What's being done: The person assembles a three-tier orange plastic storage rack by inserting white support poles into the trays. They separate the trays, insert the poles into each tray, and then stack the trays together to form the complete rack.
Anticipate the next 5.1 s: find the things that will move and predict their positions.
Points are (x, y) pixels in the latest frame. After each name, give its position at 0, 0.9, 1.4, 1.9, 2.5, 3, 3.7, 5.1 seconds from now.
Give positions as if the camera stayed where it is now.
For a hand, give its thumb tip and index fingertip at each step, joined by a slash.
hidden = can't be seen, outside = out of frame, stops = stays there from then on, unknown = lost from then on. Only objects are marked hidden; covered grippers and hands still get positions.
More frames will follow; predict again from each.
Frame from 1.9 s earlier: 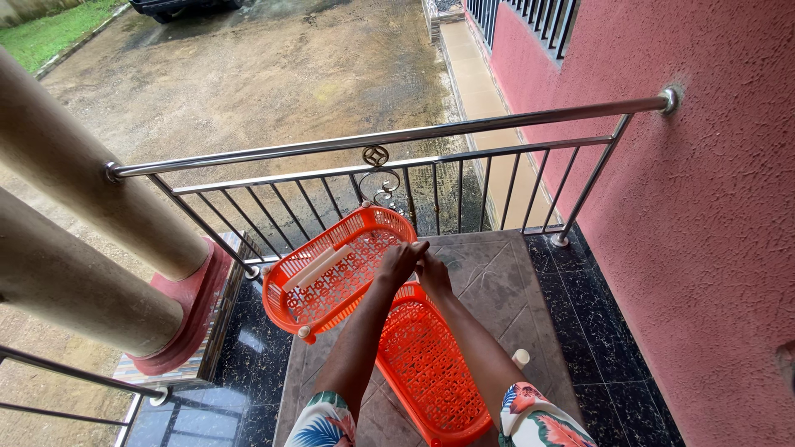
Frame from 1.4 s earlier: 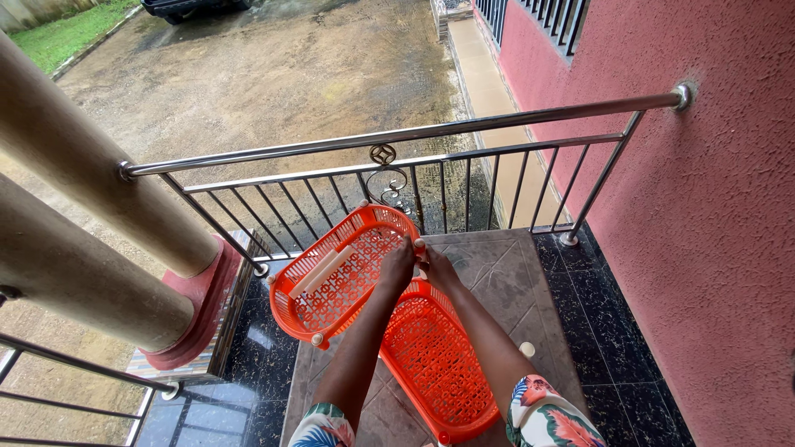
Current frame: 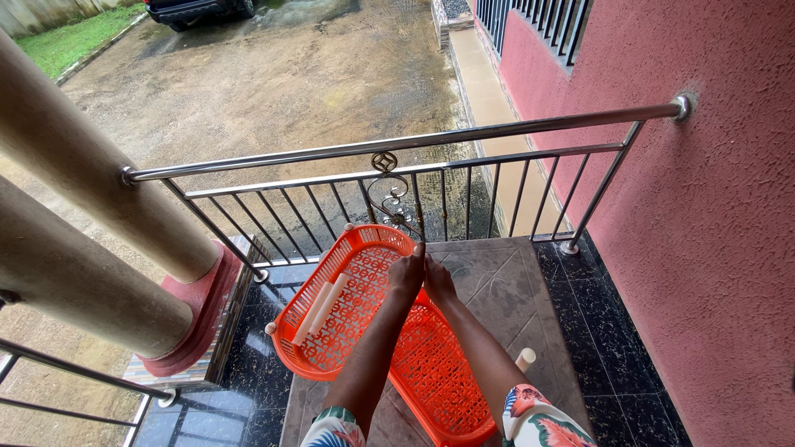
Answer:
orange plastic tray with white corner caps: (344, 299) (367, 332) (359, 327) (354, 245) (348, 258) (341, 261) (338, 297) (390, 199)
two-tier orange plastic rack: (437, 370) (446, 374) (443, 376) (432, 373) (433, 371) (429, 372) (436, 374) (434, 354)
white plastic support pole: hidden hidden hidden (420, 274) (421, 274) (417, 277) hidden (439, 266)
left hand: (419, 261)/(418, 248) (426, 255)/(417, 250) (421, 260)/(417, 251) (412, 260)/(424, 253) (418, 259)/(422, 255) (413, 262)/(417, 250) (421, 254)/(408, 257) (409, 275)/(406, 262)
right hand: (419, 263)/(421, 258) (415, 267)/(419, 255) (415, 264)/(418, 259) (415, 271)/(417, 259) (419, 270)/(419, 258) (413, 275)/(414, 258) (416, 269)/(417, 256) (434, 253)/(440, 242)

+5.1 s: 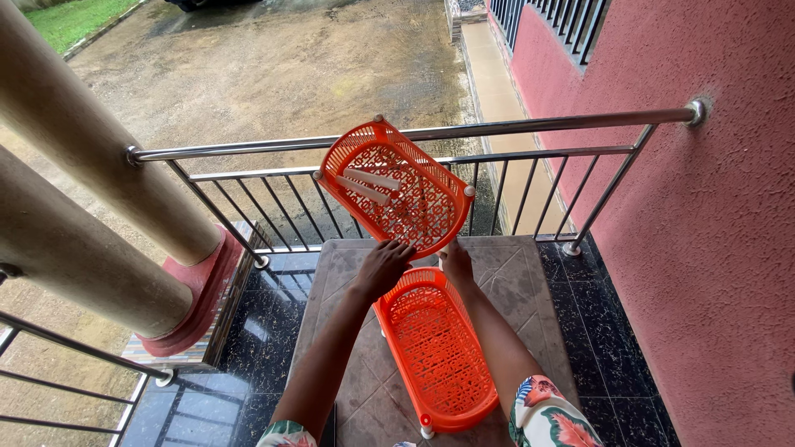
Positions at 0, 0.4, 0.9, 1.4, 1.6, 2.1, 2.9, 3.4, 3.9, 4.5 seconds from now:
orange plastic tray with white corner caps: (395, 190) (402, 224) (411, 277) (397, 300) (388, 300) (344, 291) (368, 353) (379, 362) (368, 369) (368, 369)
two-tier orange plastic rack: (435, 350) (443, 384) (443, 384) (443, 384) (443, 384) (443, 351) (481, 321) (484, 323) (474, 326) (477, 330)
white plastic support pole: (518, 367) (518, 367) (518, 367) (518, 367) (518, 367) (517, 369) (567, 287) (571, 286) (566, 306) (569, 309)
left hand: (411, 267)/(409, 254) (406, 294)/(411, 286) (375, 339)/(391, 333) (369, 352)/(353, 324) (367, 350)/(360, 327) (331, 341)/(325, 330) (338, 378)/(330, 362) (361, 390)/(348, 374) (459, 362)/(464, 335) (476, 369)/(468, 361)
right hand: (436, 246)/(443, 236) (455, 240)/(462, 227) (456, 275)/(465, 248) (455, 305)/(465, 271) (448, 302)/(454, 270) (510, 366)/(503, 346) (569, 276)/(576, 264) (560, 263)/(568, 266) (561, 271)/(558, 293) (560, 278)/(564, 291)

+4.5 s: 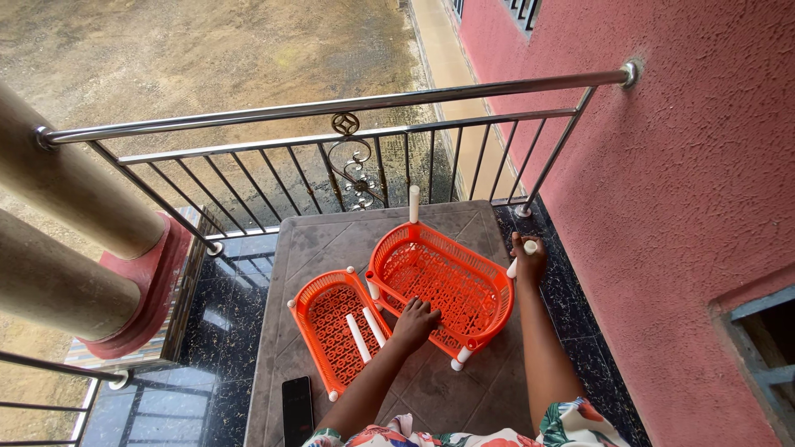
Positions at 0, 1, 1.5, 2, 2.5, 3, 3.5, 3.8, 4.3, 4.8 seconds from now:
two-tier orange plastic rack: (440, 288) (431, 286) (432, 284) (434, 288) (434, 288) (434, 283) (439, 281) (440, 280) (444, 273) (438, 256)
white plastic support pole: (522, 260) (508, 243) (476, 243) (441, 254) (430, 252) (374, 250) (326, 309) (341, 317) (337, 355) (337, 355)
left hand: (442, 326)/(434, 320) (440, 323)/(433, 319) (428, 311)/(428, 303) (412, 264)/(418, 266) (397, 252)/(404, 242) (353, 249)/(356, 244) (301, 290)/(304, 295) (334, 306)/(325, 306) (325, 295)/(333, 297) (378, 290)/(365, 285)
right hand: (513, 233)/(517, 245) (505, 232)/(512, 227) (487, 229)/(493, 217) (461, 235)/(458, 228) (459, 250)/(452, 248) (425, 320)/(422, 306) (440, 316)/(437, 309) (447, 315)/(439, 307) (460, 298)/(450, 301) (465, 284)/(457, 286)

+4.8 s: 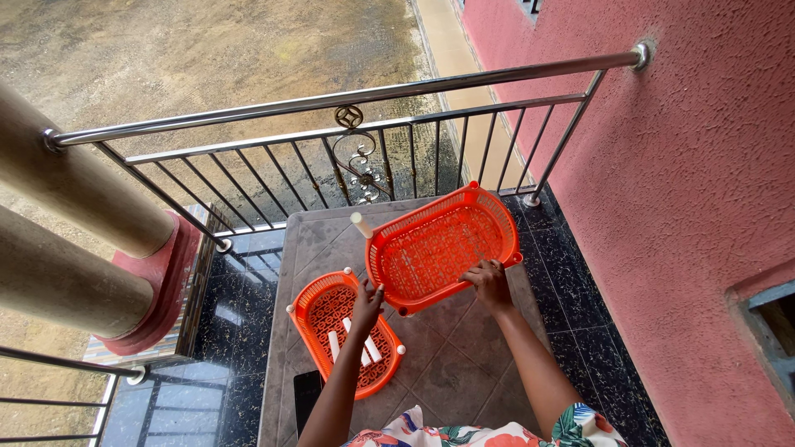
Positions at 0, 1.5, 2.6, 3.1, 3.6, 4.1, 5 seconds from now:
two-tier orange plastic rack: (442, 248) (456, 248) (435, 270) stops
left hand: (382, 284)/(369, 278) (395, 278)/(413, 287) (380, 252)/(398, 268) (399, 266)/(402, 273) (377, 238)/(375, 239) (407, 230)/(400, 232) (386, 237)/(397, 230)
right hand: (470, 276)/(462, 279) (435, 280)/(448, 248) (469, 238)/(478, 230) (469, 237)/(482, 221) (469, 238)/(482, 226) (471, 239)/(482, 227) (405, 291)/(415, 293)

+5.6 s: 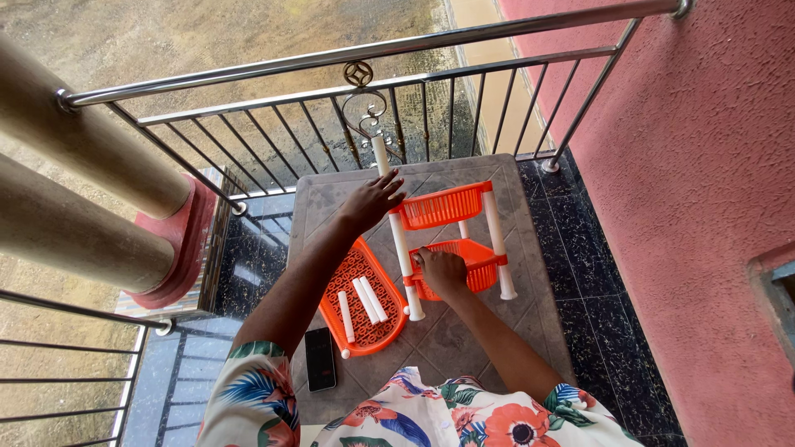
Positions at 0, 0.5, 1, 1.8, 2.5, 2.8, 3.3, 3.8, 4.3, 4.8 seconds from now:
two-tier orange plastic rack: (448, 238) (449, 236) (447, 234) (448, 236) (455, 234) (446, 234) (453, 218) (447, 224) (444, 218) (446, 216)
left hand: (387, 202)/(404, 191) (391, 202)/(402, 191) (385, 201)/(402, 190) (388, 201)/(401, 191) (402, 181)/(384, 170) (409, 202)/(400, 211) (418, 210)/(416, 205) (412, 235)/(401, 223) (398, 220)/(394, 204) (421, 221)/(390, 200)
right hand: (416, 255)/(426, 258) (416, 257)/(425, 257) (414, 256)/(423, 256) (406, 266)/(422, 265) (405, 280)/(422, 266) (407, 279)/(416, 269) (420, 276)/(421, 266) (425, 274)/(418, 259) (447, 259)/(454, 253) (432, 258)/(435, 252)

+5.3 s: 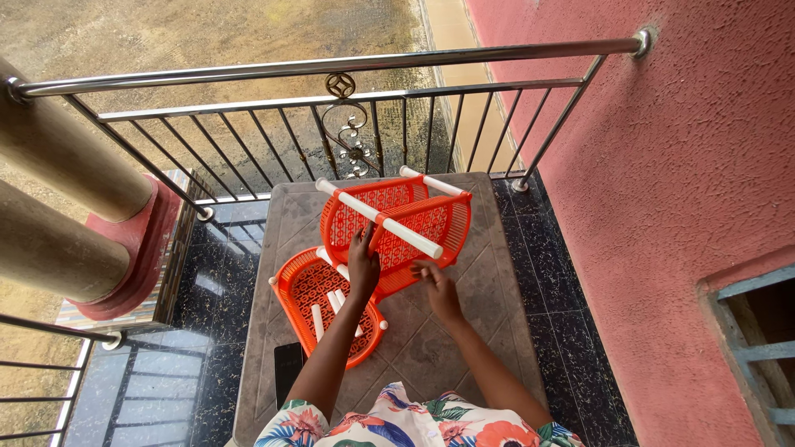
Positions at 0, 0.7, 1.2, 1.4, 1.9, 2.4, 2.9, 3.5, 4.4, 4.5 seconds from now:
two-tier orange plastic rack: (395, 231) (398, 238) (424, 236) (422, 243) (420, 244) (419, 232) (420, 230) (417, 228) (404, 229) (405, 229)
white plastic support pole: (412, 238) (419, 288) (414, 306) (410, 326) (409, 325) (422, 299) (423, 294) (425, 300) (383, 299) (385, 299)
left hand: (371, 253)/(370, 221) (392, 263)/(395, 229) (398, 272)/(404, 250) (390, 298)/(398, 278) (385, 300)/(397, 279) (398, 290)/(407, 264) (383, 283)/(416, 269) (381, 285)/(407, 262) (367, 271)/(371, 261) (368, 272)/(373, 262)
right hand: (423, 270)/(415, 260) (406, 284)/(407, 269) (408, 293)/(402, 297) (410, 305)/(397, 321) (400, 311)/(401, 324) (412, 301)/(425, 292) (413, 286)/(420, 294) (410, 287)/(415, 300) (375, 290)/(379, 301) (374, 291)/(386, 295)

